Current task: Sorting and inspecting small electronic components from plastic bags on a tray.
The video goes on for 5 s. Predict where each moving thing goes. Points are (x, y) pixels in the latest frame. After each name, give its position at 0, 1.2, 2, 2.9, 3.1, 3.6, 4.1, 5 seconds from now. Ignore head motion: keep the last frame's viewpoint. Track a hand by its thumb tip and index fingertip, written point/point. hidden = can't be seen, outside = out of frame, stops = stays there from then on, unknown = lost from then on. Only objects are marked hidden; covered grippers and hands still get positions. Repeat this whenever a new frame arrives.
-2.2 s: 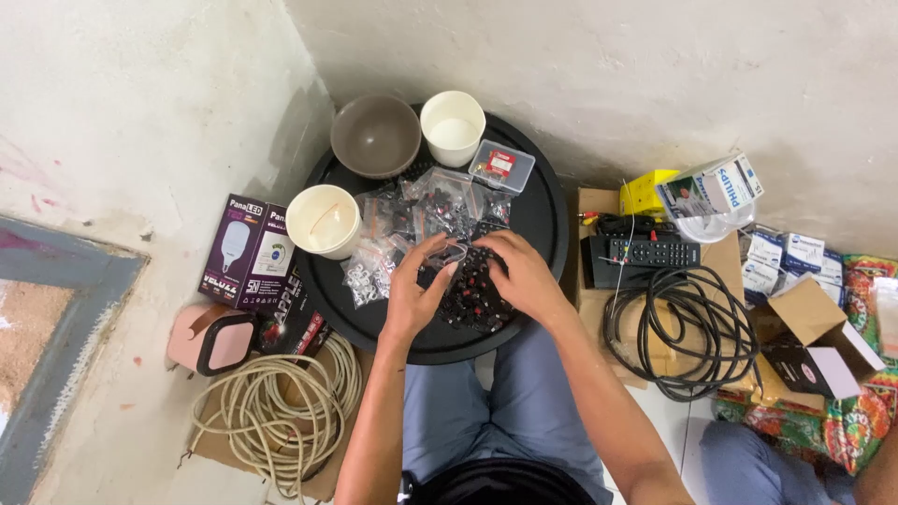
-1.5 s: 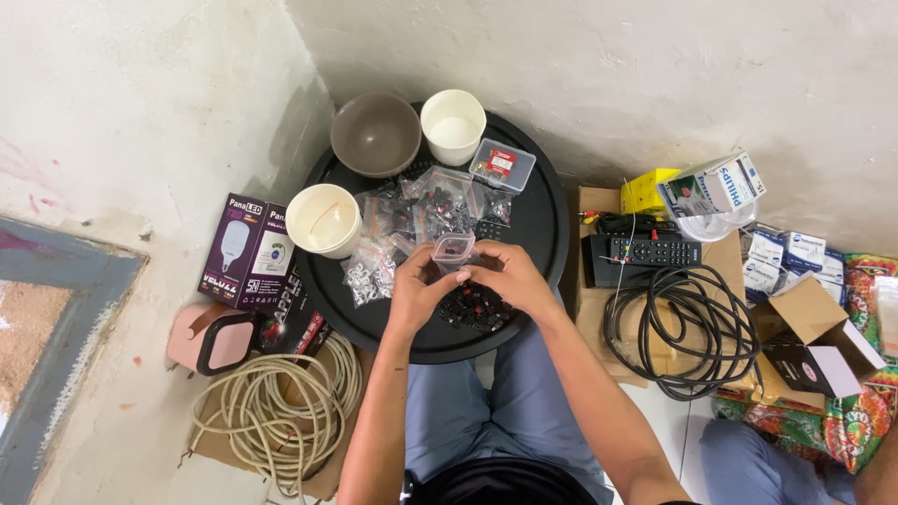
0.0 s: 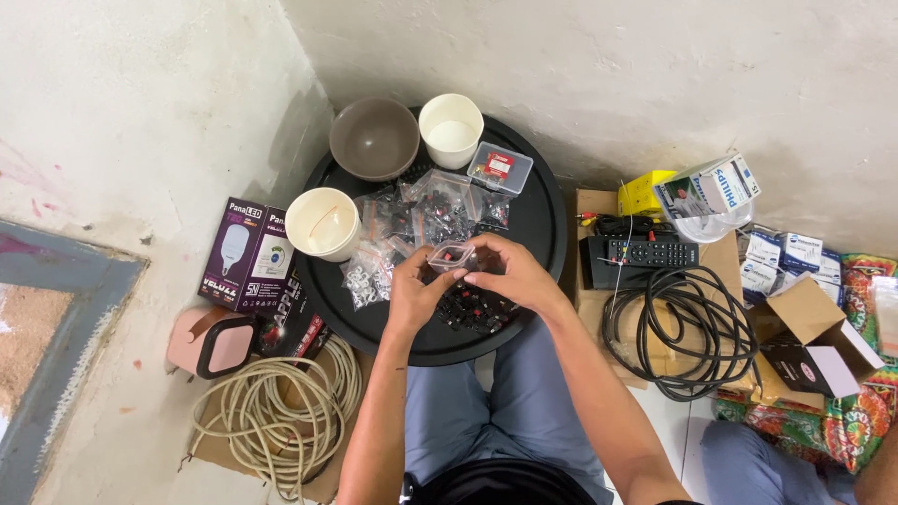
small clear zip bag of components: (450, 261) (457, 268) (455, 268) (452, 258) (465, 222) (455, 214) stops
small clear zip bag with red seal: (326, 226) (326, 226) (326, 226) (326, 226) (326, 226) (335, 218) (372, 213) (456, 256)
left hand: (464, 272)/(451, 263) (456, 264)/(456, 256) (452, 259)/(450, 264) (438, 256)/(438, 247) (398, 242)/(397, 230) (341, 230)/(330, 210) (358, 214)/(361, 194) (454, 265)/(449, 263)
right hand: (466, 284)/(464, 257) (466, 267)/(462, 258) (466, 261)/(463, 257) (460, 265)/(454, 251) (483, 224)/(479, 212) (450, 222)/(454, 199) (458, 233)/(453, 214) (465, 238)/(467, 229)

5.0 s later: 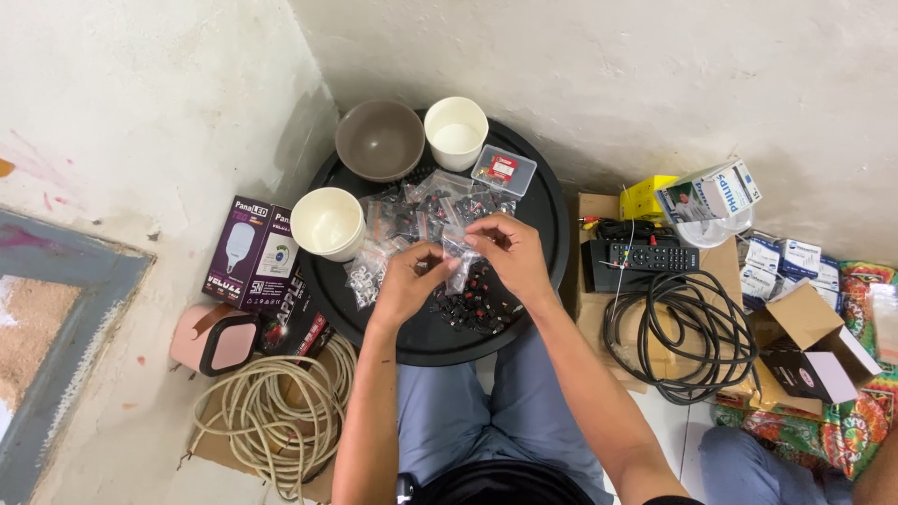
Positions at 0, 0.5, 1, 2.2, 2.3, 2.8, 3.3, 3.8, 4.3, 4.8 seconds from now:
small clear zip bag with red seal: (457, 257) (453, 257) (448, 274) (454, 286) (456, 286) (439, 267) (444, 263) (450, 266) (451, 269) (455, 273)
left hand: (456, 266)/(451, 263) (435, 251)/(438, 248) (443, 258)/(441, 253) (467, 315)/(468, 267) (467, 317)/(468, 269) (455, 282)/(443, 245) (462, 286)/(446, 239) (464, 288)/(456, 243) (464, 286)/(455, 244) (473, 295)/(463, 249)
right hand: (467, 238)/(469, 230) (458, 261)/(459, 250) (460, 276)/(458, 258) (462, 307)/(456, 296) (456, 312)/(463, 295) (492, 305)/(495, 276) (500, 286)/(498, 267) (496, 285)/(494, 268) (487, 267)/(481, 254) (470, 271)/(463, 257)

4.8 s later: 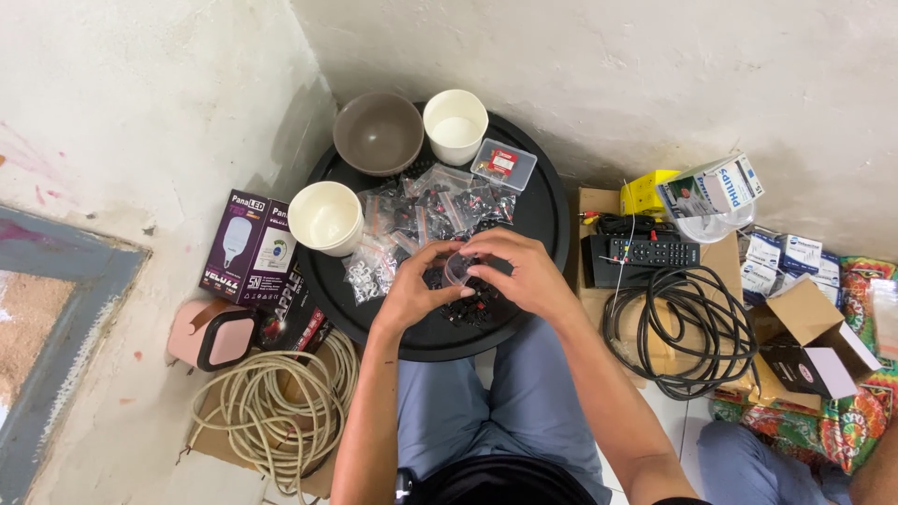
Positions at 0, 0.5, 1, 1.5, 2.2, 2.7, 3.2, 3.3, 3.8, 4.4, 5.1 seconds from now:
small clear zip bag with red seal: (456, 271) (453, 266) (452, 267) (453, 269) (432, 273) (436, 269) (454, 273) (454, 272) (451, 270) (451, 271) (457, 276)
left hand: (474, 293)/(464, 246) (469, 288)/(456, 241) (468, 289)/(455, 242) (468, 293)/(456, 244) (409, 267)/(433, 234) (426, 268)/(438, 238) (464, 292)/(462, 250) (462, 293)/(460, 249) (463, 292)/(456, 244) (461, 292)/(454, 246) (468, 300)/(462, 251)
right hand: (470, 269)/(463, 255) (481, 251)/(469, 241) (481, 265)/(472, 257) (476, 253)/(474, 239) (476, 267)/(456, 265) (473, 263)/(471, 251) (461, 268)/(458, 259) (464, 260)/(457, 255) (482, 255)/(473, 244) (493, 288)/(481, 279) (463, 276)/(463, 264)

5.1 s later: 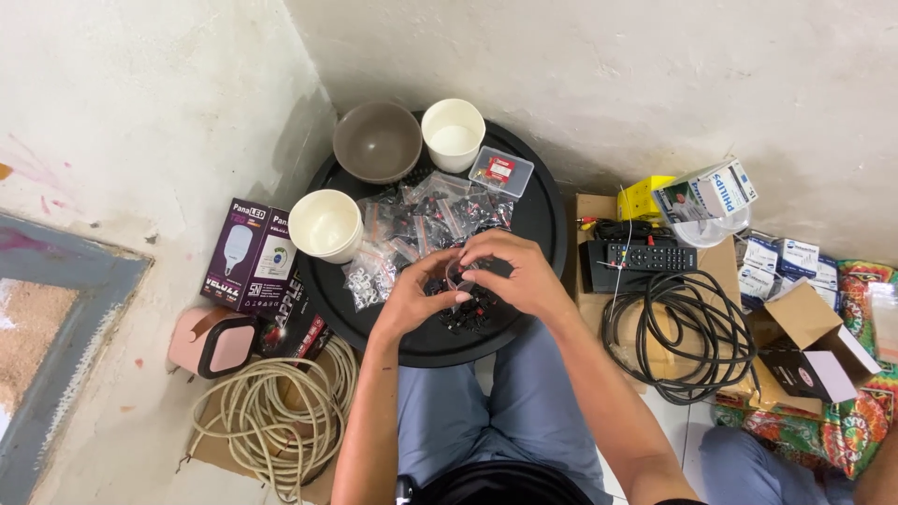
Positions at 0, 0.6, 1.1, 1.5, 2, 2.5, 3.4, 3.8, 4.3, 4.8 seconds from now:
right hand: (464, 276)/(464, 265) (483, 253)/(472, 245) (489, 287)/(487, 282) (483, 279)/(480, 273) (468, 274)/(460, 260) (464, 273)/(454, 256) (491, 302)/(491, 291) (477, 266)/(473, 249) (469, 269)/(466, 256) (466, 271)/(460, 249)

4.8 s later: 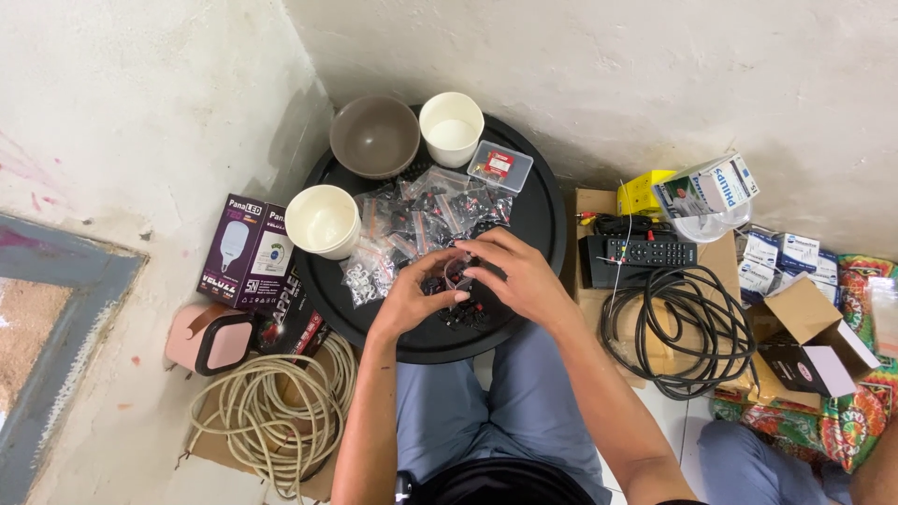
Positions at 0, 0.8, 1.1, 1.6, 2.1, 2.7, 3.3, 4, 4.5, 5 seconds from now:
left hand: (470, 294)/(463, 249) (460, 283)/(451, 243) (460, 286)/(453, 244) (460, 286)/(453, 244) (462, 287)/(454, 244) (465, 291)/(458, 248) (459, 285)/(450, 242) (462, 290)/(452, 246) (468, 292)/(460, 248) (454, 279)/(457, 245)
right hand: (465, 270)/(459, 248) (478, 288)/(475, 279) (476, 328)/(476, 300) (484, 287)/(481, 275) (488, 272)/(476, 264) (466, 263)/(461, 251) (480, 288)/(476, 272) (483, 284)/(481, 266) (470, 272)/(464, 251) (462, 288)/(460, 230)

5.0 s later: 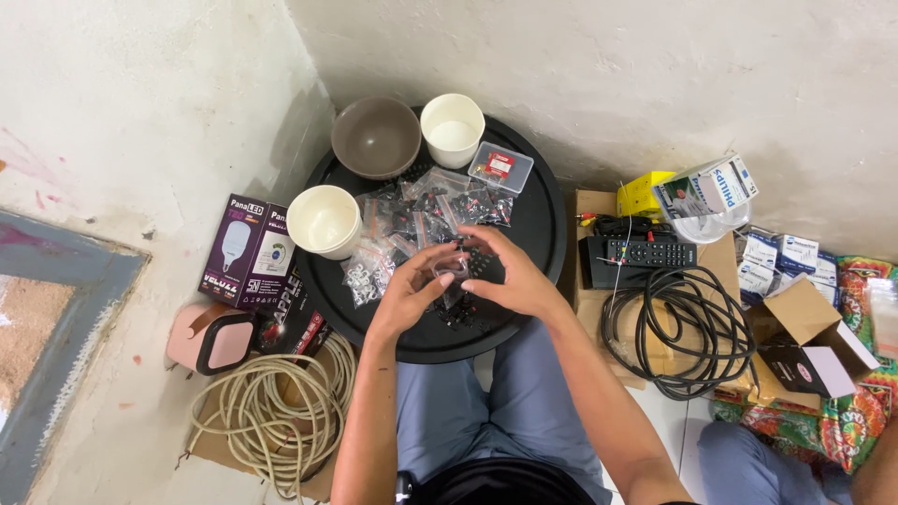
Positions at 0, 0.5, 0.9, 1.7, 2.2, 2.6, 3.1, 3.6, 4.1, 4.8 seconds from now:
small clear zip bag with red seal: (452, 274) (454, 260) (444, 255) (450, 256) (451, 263) (450, 259) (451, 254) (454, 257) (451, 256) (447, 259)
left hand: (454, 279)/(458, 245) (465, 278)/(453, 241) (450, 272)/(441, 259) (463, 281)/(451, 258) (460, 280)/(451, 269) (458, 278)/(450, 266) (450, 267)/(450, 260) stops
right hand: (462, 288)/(460, 230) (461, 284)/(471, 266) (463, 278)/(462, 263) (459, 278)/(458, 260) (461, 281)/(464, 264) (461, 277)/(467, 268) (466, 271)/(466, 265) (465, 264)/(464, 255) (461, 279)/(467, 265) (465, 272)/(465, 263)

